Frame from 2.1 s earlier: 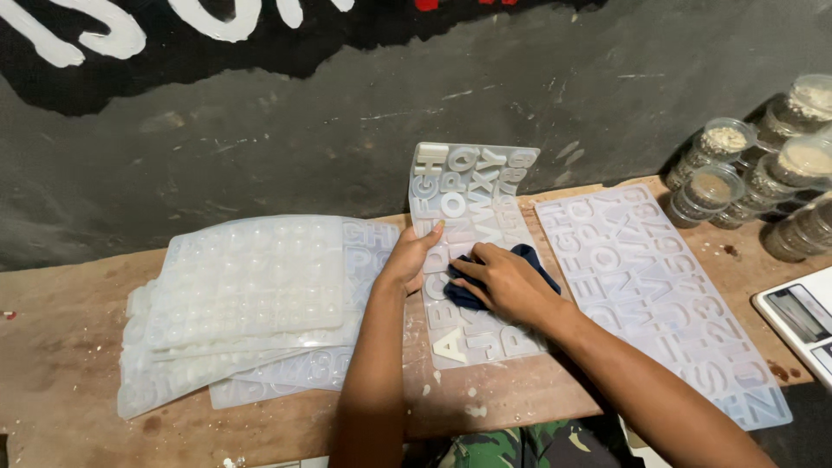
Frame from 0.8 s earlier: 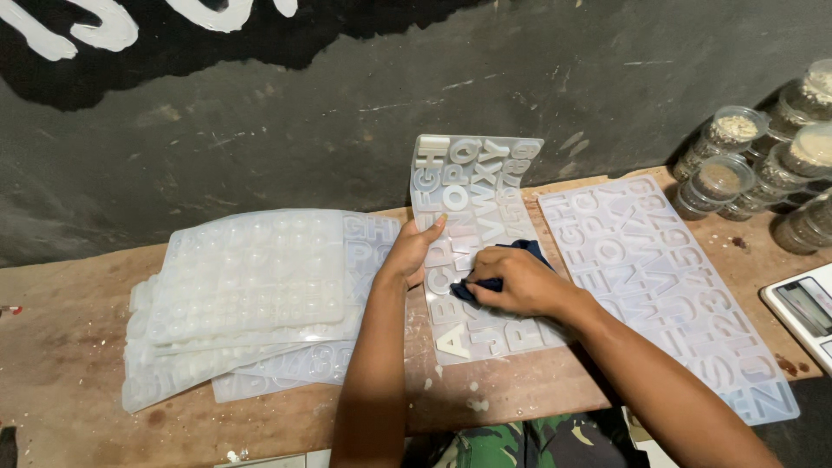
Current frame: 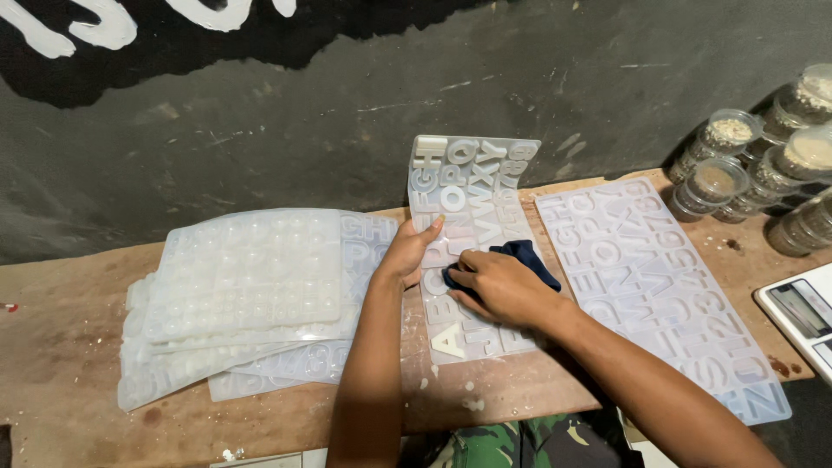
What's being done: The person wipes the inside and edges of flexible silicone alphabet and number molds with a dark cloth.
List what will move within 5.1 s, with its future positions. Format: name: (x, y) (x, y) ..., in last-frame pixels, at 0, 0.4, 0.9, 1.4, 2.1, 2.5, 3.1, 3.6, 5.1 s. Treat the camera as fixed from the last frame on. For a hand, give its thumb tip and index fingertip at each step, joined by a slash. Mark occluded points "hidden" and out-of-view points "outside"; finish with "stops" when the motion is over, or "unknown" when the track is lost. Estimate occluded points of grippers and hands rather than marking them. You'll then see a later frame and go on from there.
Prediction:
translucent silicone alphabet mold with white-filled letters: (476, 241) (477, 241) (478, 241) (478, 240) (485, 244) (487, 240) (485, 212) (481, 222) (478, 224)
dark navy cloth: (504, 266) (505, 260) (501, 264) (512, 256) (532, 235) (534, 228) (534, 197) (549, 212) (518, 243)
left hand: (447, 217)/(449, 216) (444, 216)/(448, 216) (443, 215)/(447, 214) (443, 216)/(446, 215) (463, 257)/(465, 233) (463, 256)/(458, 233) (452, 223)/(449, 209) (447, 219)/(449, 213) (440, 218)/(442, 213)
right hand: (455, 293)/(451, 277) (472, 275)/(494, 275) (472, 293)/(460, 268) (486, 274)/(487, 268) (523, 209)/(535, 178) (504, 179)/(513, 180) (521, 136)/(528, 137) (532, 164)/(569, 143) (504, 243)/(495, 232)

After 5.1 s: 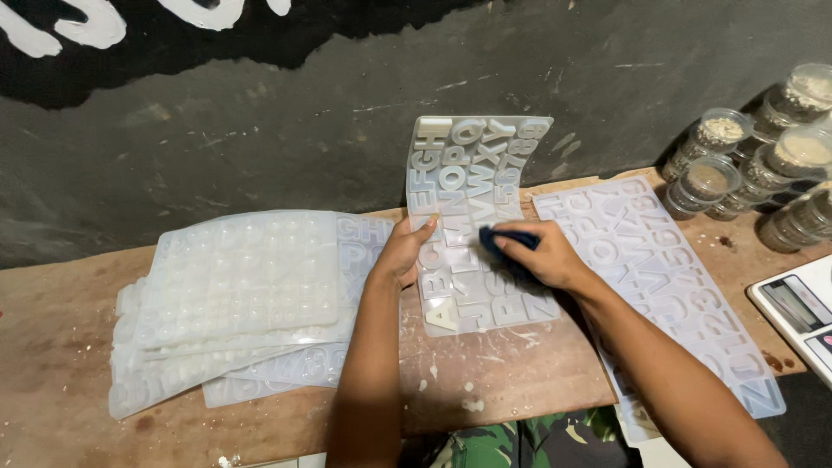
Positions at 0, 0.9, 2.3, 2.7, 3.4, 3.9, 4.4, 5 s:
dark navy cloth: (515, 242) (501, 248) (516, 254) (528, 254) (502, 263) (490, 273) (486, 271) (509, 262)
right hand: (501, 242)/(492, 231) (500, 248)/(489, 248) (479, 270)/(476, 255) (478, 276)/(483, 276) (467, 289)/(461, 282) (485, 271)/(478, 276) (465, 298)/(455, 276) (483, 291)/(479, 275)

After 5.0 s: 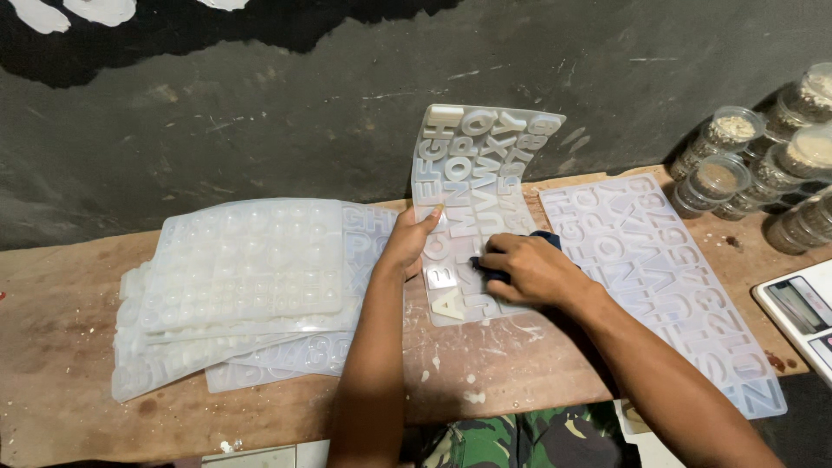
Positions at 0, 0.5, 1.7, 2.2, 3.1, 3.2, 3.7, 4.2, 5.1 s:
dark navy cloth: (515, 256) (511, 261) (525, 265) (496, 266) (503, 260) (512, 263) (506, 265) (519, 269) (518, 268)
right hand: (488, 284)/(484, 268) (469, 293)/(458, 279) (491, 293)/(497, 289) (483, 280)/(463, 261) (485, 271)/(473, 253) (481, 279)/(469, 263) (485, 273)/(478, 260) (489, 289)/(487, 286) (499, 286)/(496, 291)

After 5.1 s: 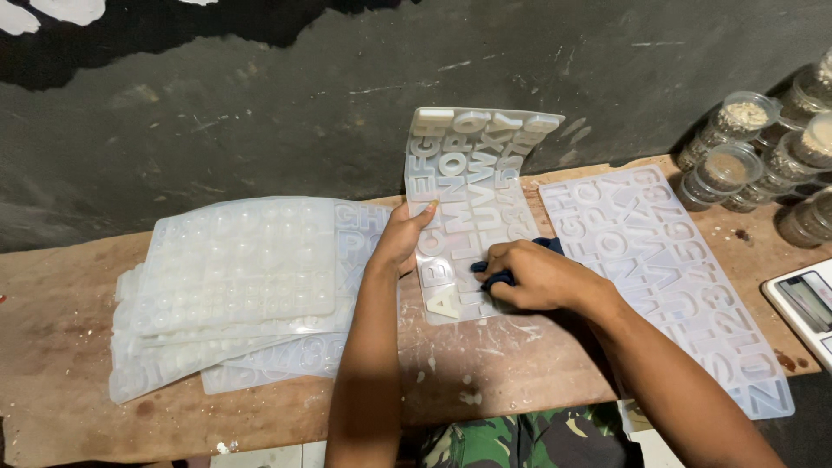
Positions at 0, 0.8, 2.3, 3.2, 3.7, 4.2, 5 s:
right hand: (494, 284)/(492, 289) (490, 288)/(492, 284) (477, 308)/(480, 301) (477, 306)/(465, 299) (498, 287)/(506, 289) (472, 317)/(485, 319) (498, 291)/(499, 295)

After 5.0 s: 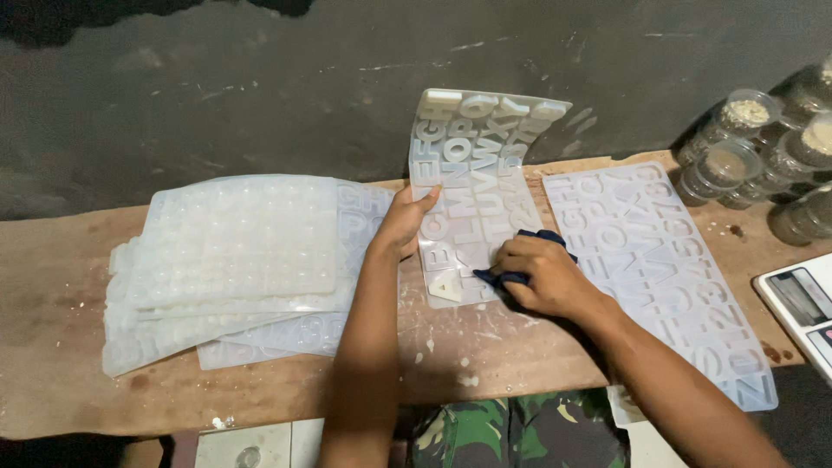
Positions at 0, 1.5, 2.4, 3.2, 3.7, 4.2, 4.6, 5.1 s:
translucent silicone alphabet mold with white-filled letters: (476, 198) (474, 199) (483, 195) (484, 187) (618, 263) (573, 252) (487, 237) (500, 255)
dark navy cloth: (524, 263) (528, 267) (569, 136) (636, 147) outside (708, 301) (587, 281) (587, 273)
left hand: (441, 186)/(442, 181) (433, 182)/(433, 174) (451, 169)/(452, 152) (347, 266)/(367, 184) (470, 288)/(474, 207) (471, 198)/(472, 130) (438, 172)/(435, 157) (447, 191)/(446, 180)
right hand: (499, 275)/(500, 279) (487, 315)/(490, 300) (481, 172)/(437, 136) (574, 151)/(607, 144) (831, 132)/outside (666, 201)/(658, 228) (545, 209)/(549, 225) (548, 210)/(554, 204)

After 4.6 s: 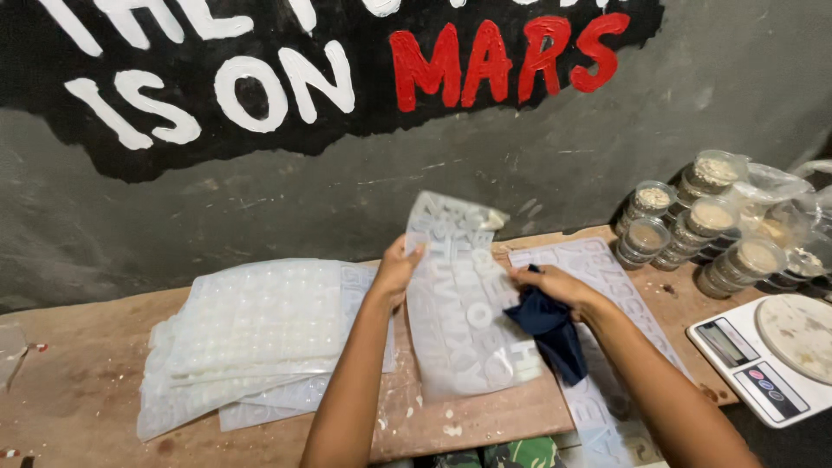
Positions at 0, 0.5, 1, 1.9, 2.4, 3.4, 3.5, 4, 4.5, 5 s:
translucent silicone alphabet mold with white-filled letters: (465, 296) (475, 311) (477, 320) stops
dark navy cloth: (550, 330) (546, 323) (468, 274) (462, 246) (449, 254) (450, 265) (452, 266) (443, 251) (445, 257) (453, 242)
left hand: (422, 245)/(420, 233) (429, 260)/(429, 251) (416, 233)/(413, 227) (424, 248)/(421, 236) (429, 248)/(430, 239) (421, 251)/(425, 242) (421, 250)/(425, 241) (418, 245)/(428, 237) (416, 247)/(428, 241) (405, 242)/(419, 242)
right hand: (509, 271)/(516, 284) (508, 272)/(516, 267) (459, 267)/(479, 237) (456, 233)/(454, 204) (441, 269)/(435, 243) (449, 271)/(437, 256) (452, 271)/(437, 258) (444, 266)/(430, 238) (438, 273)/(430, 248) (457, 251)/(455, 219)

